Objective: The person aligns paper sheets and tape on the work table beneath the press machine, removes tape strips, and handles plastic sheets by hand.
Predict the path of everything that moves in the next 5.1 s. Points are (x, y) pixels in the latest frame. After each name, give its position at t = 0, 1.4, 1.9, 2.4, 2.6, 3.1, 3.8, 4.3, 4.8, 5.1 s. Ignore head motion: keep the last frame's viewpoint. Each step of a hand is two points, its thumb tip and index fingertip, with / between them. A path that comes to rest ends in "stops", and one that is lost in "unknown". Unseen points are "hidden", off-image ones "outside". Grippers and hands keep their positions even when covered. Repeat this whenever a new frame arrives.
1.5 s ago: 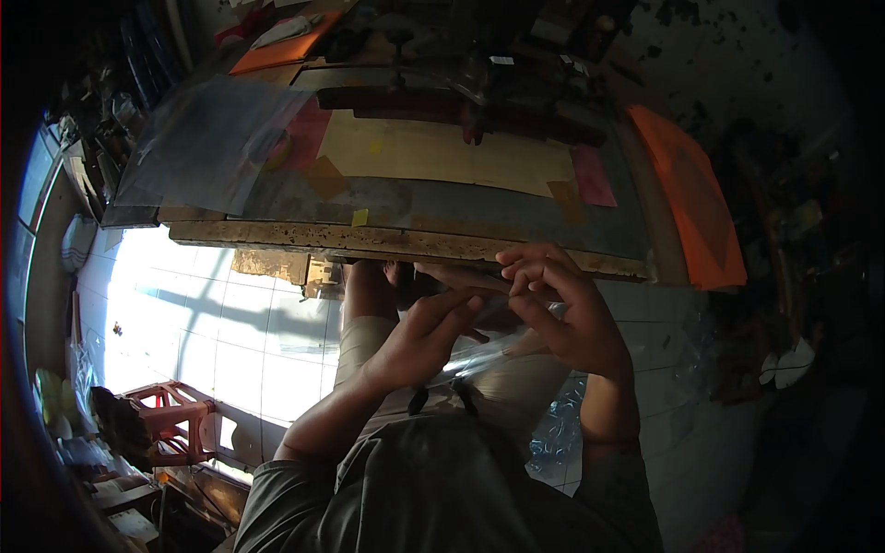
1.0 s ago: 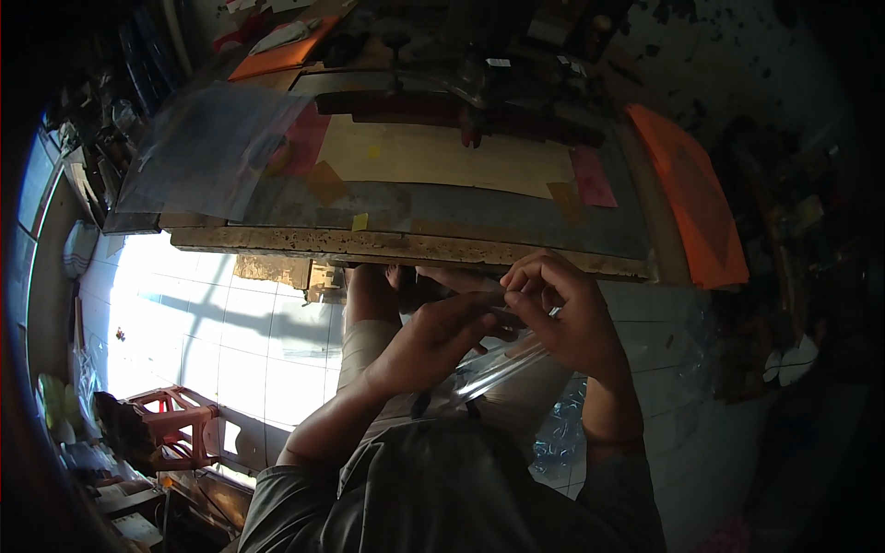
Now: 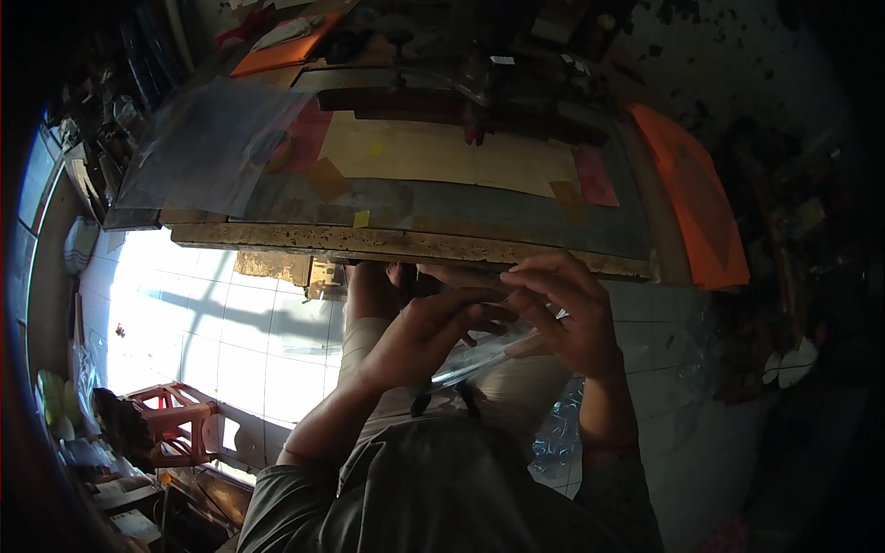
clear plastic sheet: (495, 346) (486, 233) (478, 237) (474, 239) (479, 239) (485, 239) (695, 198) (697, 186) (707, 192) (708, 196)
left hand: (479, 312)/(495, 295) (387, 189)/(381, 174) (389, 194)/(379, 160) (385, 194)/(377, 159) (386, 194)/(378, 161) (386, 193)/(378, 162) (386, 185)/(375, 156) (384, 182)/(376, 156) (383, 183)/(380, 159) (385, 185)/(383, 162)
right hand: (512, 298)/(512, 279) (566, 215)/(579, 187) (575, 208)/(583, 198) (574, 209)/(575, 201) (574, 212)/(578, 201) (574, 213)/(590, 193) (728, 228)/(733, 220) (703, 209)/(715, 194) (690, 223)/(689, 206) (695, 225)/(697, 210)

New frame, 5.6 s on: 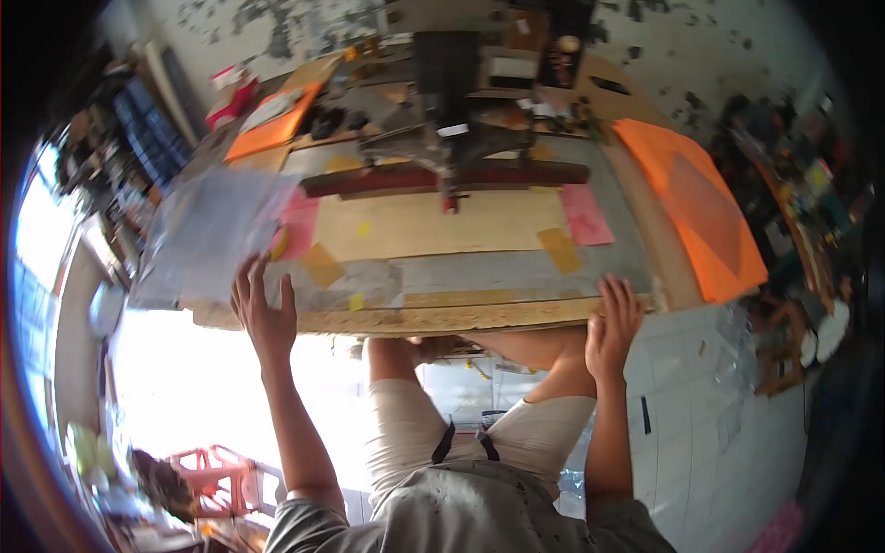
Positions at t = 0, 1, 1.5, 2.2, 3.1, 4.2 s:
clear plastic sheet: hidden (209, 236) (177, 215) (462, 409) (463, 330) (458, 321)
left hand: (284, 277)/(264, 254) (238, 274)/(235, 272) (101, 187)/(104, 163) (469, 425)/(476, 400) (383, 350)/(394, 326) (394, 357)/(391, 318)
right hand: (593, 311)/(602, 284) (595, 319)/(607, 290) (595, 318)/(607, 290) (522, 363)/(495, 357) (543, 289)/(544, 275) (540, 284)/(541, 270)

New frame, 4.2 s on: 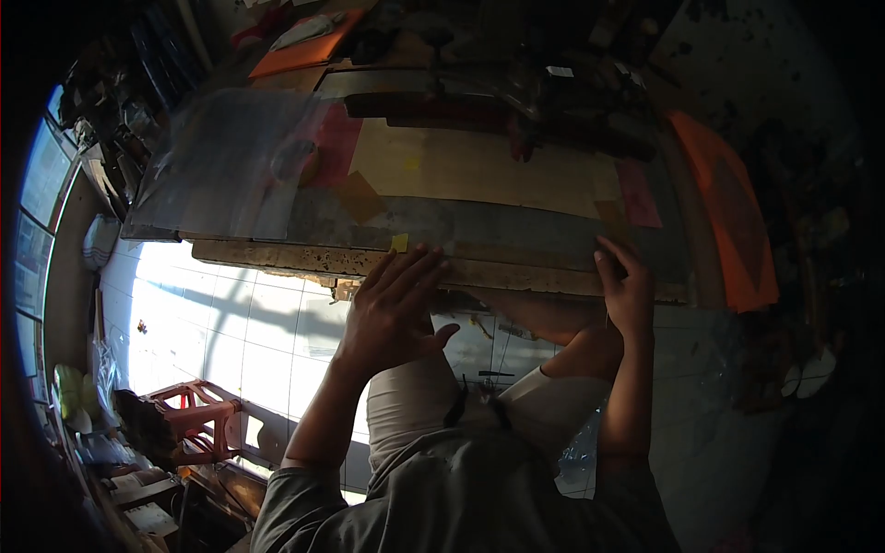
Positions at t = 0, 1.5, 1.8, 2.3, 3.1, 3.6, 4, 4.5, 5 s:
clear plastic sheet: (514, 279) (501, 239) (499, 240) (500, 247) (499, 245) (501, 247) (502, 243) (499, 230) (502, 199)
left hand: (439, 311)/(446, 267) (409, 227)/(415, 192) stops
right hand: (599, 255)/(600, 240) (588, 246)/(592, 218) stops

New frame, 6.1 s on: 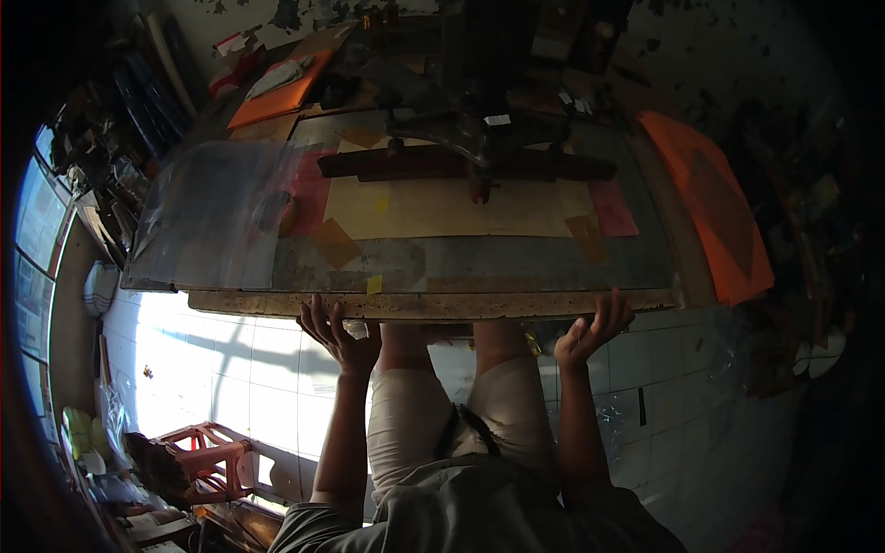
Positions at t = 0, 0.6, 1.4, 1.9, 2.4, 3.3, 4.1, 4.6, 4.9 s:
right hand: (582, 322)/(601, 294) (583, 322)/(601, 294) (583, 322)/(601, 293) (583, 322)/(600, 293) (582, 322)/(600, 293) (583, 322)/(600, 294) (612, 289)/(616, 270) (543, 193)/(557, 173) (547, 199)/(561, 174)

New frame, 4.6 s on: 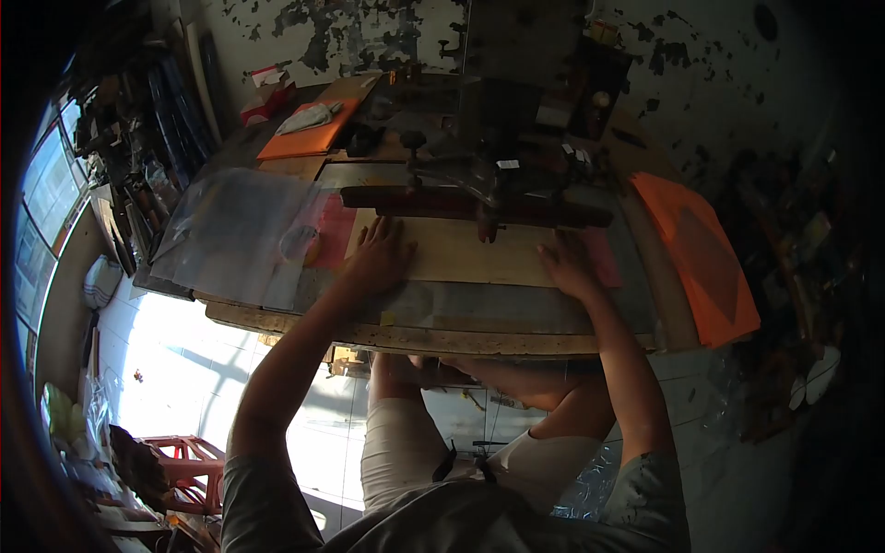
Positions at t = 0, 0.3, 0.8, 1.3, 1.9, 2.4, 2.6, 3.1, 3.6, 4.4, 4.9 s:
left hand: (407, 250)/(398, 224) (406, 241)/(400, 217) (407, 241)/(402, 217) (408, 241)/(407, 218) (408, 240)/(409, 223) (407, 237)/(411, 223) (407, 237)/(412, 221) (411, 244)/(412, 233) (440, 272)/(445, 239) (442, 267)/(439, 243) (440, 265)/(437, 229)
right hand: (540, 247)/(553, 229) (543, 252)/(557, 231) (541, 250)/(554, 227) (541, 252)/(548, 228) (541, 255)/(548, 228) (546, 251)/(547, 237) (547, 247)/(549, 238) (552, 247)/(550, 236) (528, 262)/(526, 237) (521, 267)/(515, 246) (521, 264)/(519, 238)

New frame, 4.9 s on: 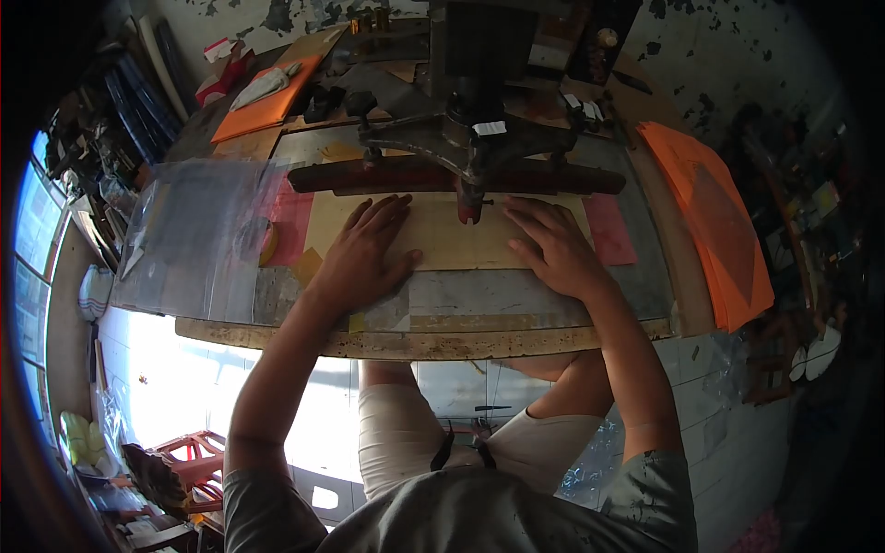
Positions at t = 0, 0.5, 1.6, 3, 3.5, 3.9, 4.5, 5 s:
clear plastic sheet: (462, 238) (461, 238) (463, 238) (467, 237) (467, 238) (468, 237) (475, 268) (546, 411)
left hand: (413, 255)/(407, 208) (413, 256)/(406, 212) (410, 259)/(411, 221) (409, 260)/(410, 221) (411, 258)/(408, 221) (412, 261)/(410, 221) (416, 312)/(414, 267) (531, 412)/(533, 376)
right hand: (515, 245)/(511, 211) (518, 247)/(516, 222) (533, 239)/(538, 226) (536, 232)/(539, 212) (533, 232)/(536, 217) (527, 230)/(531, 210) (546, 265)/(550, 247) (585, 402)/(615, 345)

